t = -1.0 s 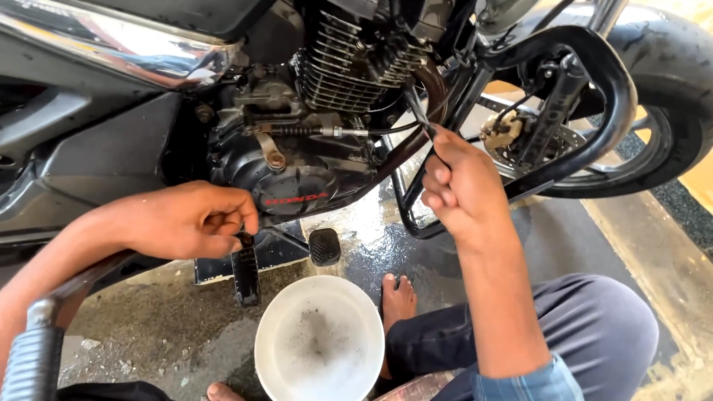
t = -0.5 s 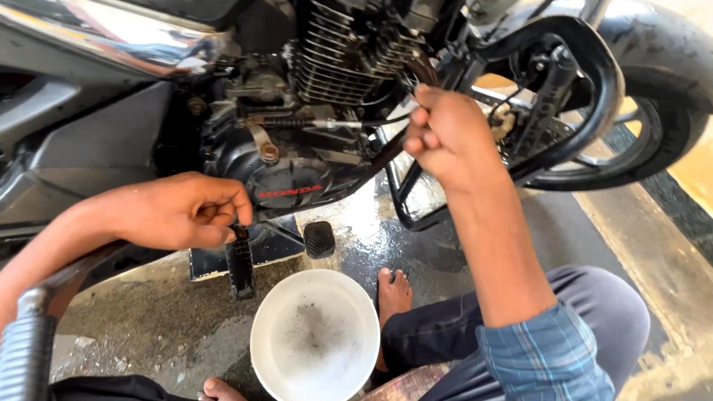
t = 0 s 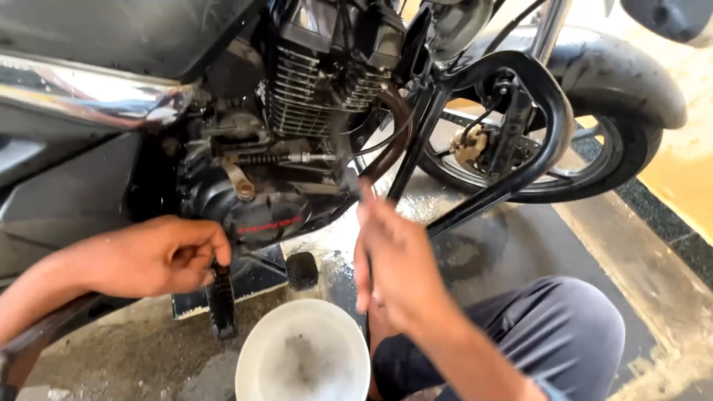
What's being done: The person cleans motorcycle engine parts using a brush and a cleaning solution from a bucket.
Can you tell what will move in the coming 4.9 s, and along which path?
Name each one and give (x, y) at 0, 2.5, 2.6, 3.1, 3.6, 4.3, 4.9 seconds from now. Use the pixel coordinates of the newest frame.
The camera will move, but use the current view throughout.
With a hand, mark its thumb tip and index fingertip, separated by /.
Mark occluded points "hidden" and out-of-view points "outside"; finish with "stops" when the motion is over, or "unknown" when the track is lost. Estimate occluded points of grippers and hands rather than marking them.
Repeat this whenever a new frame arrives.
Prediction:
thin black-handled cleaning brush: (352, 178) (383, 155) (377, 161) (377, 195) (319, 361) (423, 217) (399, 161)
left hand: (212, 276)/(224, 258) (90, 194)/(94, 188) (115, 202)/(120, 197) (132, 203)/(142, 193) (117, 201)/(131, 179) (169, 206)/(177, 193) (173, 204)/(184, 190)
right hand: (370, 198)/(359, 187) (385, 180)/(381, 157) (377, 184)/(379, 161) (386, 243)/(388, 193) (285, 388)/(285, 389) (442, 229)/(433, 222) (412, 188)/(406, 167)

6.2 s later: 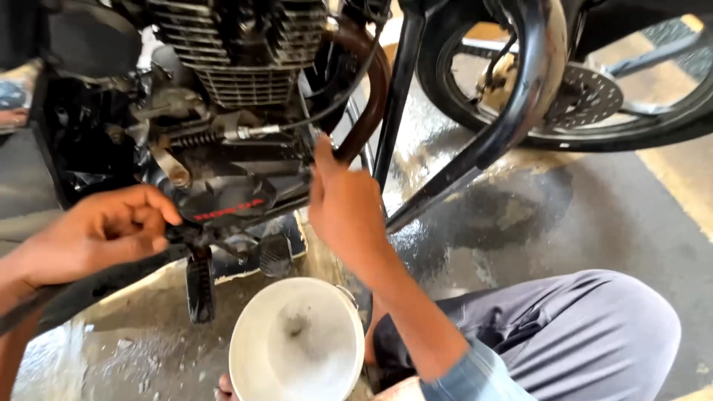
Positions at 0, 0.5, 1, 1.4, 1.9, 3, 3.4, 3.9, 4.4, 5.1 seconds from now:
thin black-handled cleaning brush: (311, 134) (318, 147) (311, 334) (336, 321) (349, 173) (365, 107) (364, 113) (373, 123) (370, 120) (365, 122)
left hand: (158, 239)/(172, 215) (165, 259)/(187, 238) (164, 276)/(188, 247) (164, 278)/(180, 245) (170, 280)/(183, 248) unknown
right hand: (319, 165)/(321, 138) (346, 183)/(334, 144) (336, 361)/(335, 347) (366, 331)/(360, 320) (357, 197)/(360, 190) (402, 121)/(396, 117) (391, 116)/(386, 111) (399, 112)/(400, 116) (402, 127)/(398, 126) (392, 125)/(386, 121)

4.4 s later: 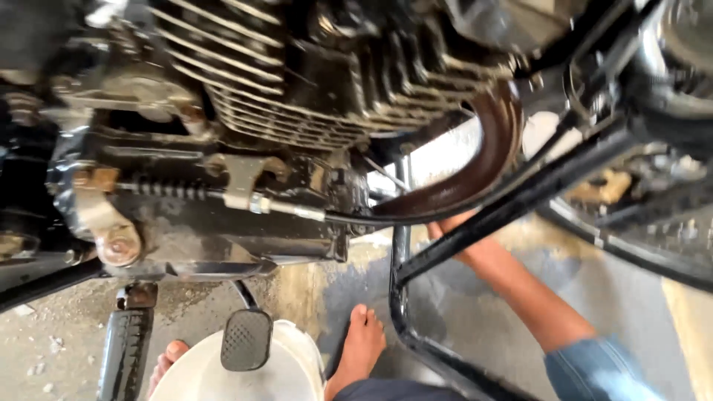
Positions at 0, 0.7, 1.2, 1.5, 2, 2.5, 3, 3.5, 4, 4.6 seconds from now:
thin black-handled cleaning brush: (396, 182) (389, 196) (401, 184) (401, 171) (410, 184) (411, 182) (393, 182) outside outside (486, 303)
left hand: (374, 339)/(376, 327) (371, 344)/(367, 339) (373, 349)/(374, 336) (375, 351)/(375, 336) (383, 341)/(380, 332) (387, 353)/(386, 338) (370, 359)/(369, 343) (142, 359)/(156, 374) (146, 363)/(154, 374) (361, 344)/(364, 328)
right hand: (426, 212)/(422, 206) (418, 221)/(413, 208) (445, 210)/(435, 203) (422, 192)/(426, 189) (419, 194)/(426, 195) (417, 208)/(412, 210) (460, 233)/(465, 231) outside outside (514, 353)/(510, 344)

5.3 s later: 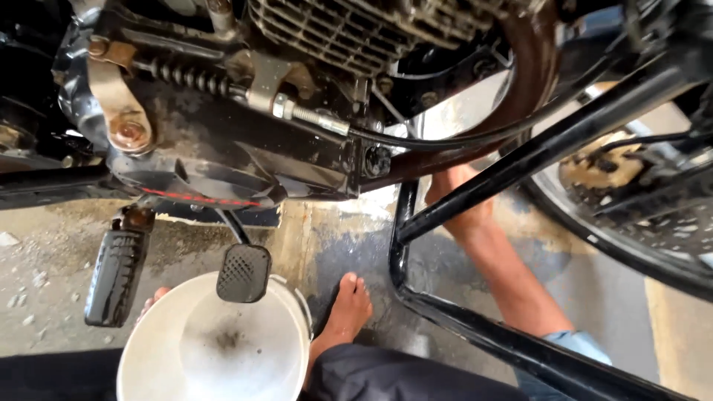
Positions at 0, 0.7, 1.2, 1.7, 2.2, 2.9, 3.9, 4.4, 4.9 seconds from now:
thin black-handled cleaning brush: (403, 120) (421, 126) (414, 125) (415, 139) (476, 225) (193, 355) outside outside hidden
left hand: (360, 301)/(362, 292) (364, 297)/(362, 288) (363, 295)/(361, 289) (365, 303)/(363, 292) (357, 304)/(362, 291) outside outside outside outside
right hand: (445, 168)/(440, 156) (449, 175)/(437, 152) (442, 167)/(437, 152) (445, 181)/(439, 160) (487, 253)/(487, 232) (212, 377)/(218, 373) (117, 77)/outside (46, 10)/outside outside

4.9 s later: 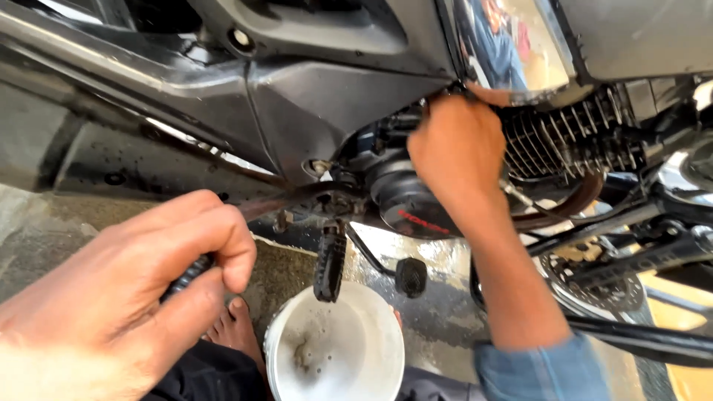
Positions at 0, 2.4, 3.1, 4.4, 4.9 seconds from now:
thin black-handled cleaning brush: hidden hidden hidden (504, 174) (335, 377)
left hand: (221, 291)/(225, 284) (263, 270)/(286, 209) (312, 263)/(339, 210) (332, 250)/(317, 205) (322, 251)/(312, 203)

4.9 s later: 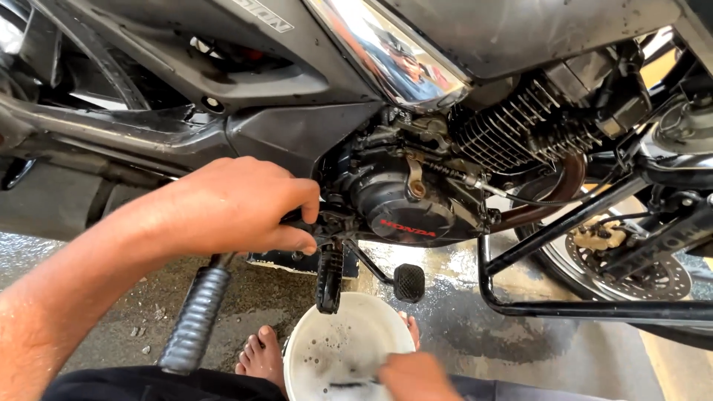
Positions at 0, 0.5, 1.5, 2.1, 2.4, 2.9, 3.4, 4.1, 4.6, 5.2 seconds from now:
thin black-handled cleaning brush: (362, 383) (428, 317) (347, 165) (368, 173) (393, 134) (343, 189) (348, 182) (353, 355) (438, 319) (381, 209)
left hand: (312, 253)/(303, 216) (306, 242)/(298, 212) (293, 232)/(292, 213) (290, 226)/(295, 214) (288, 222)/(298, 210) (288, 225)/(291, 214) (286, 225)/(293, 216) (280, 232)/(289, 211) (226, 264)/(239, 228) (245, 293)/(235, 291)
right hand: (393, 379)/(387, 377) (439, 323)/(436, 305) (387, 164)/(387, 156) (412, 189)/(402, 172) (438, 148)/(434, 136) (385, 194)/(386, 189) (402, 182)/(413, 184) (375, 360)/(376, 359) (460, 337)/(458, 321) (398, 249)/(400, 215)

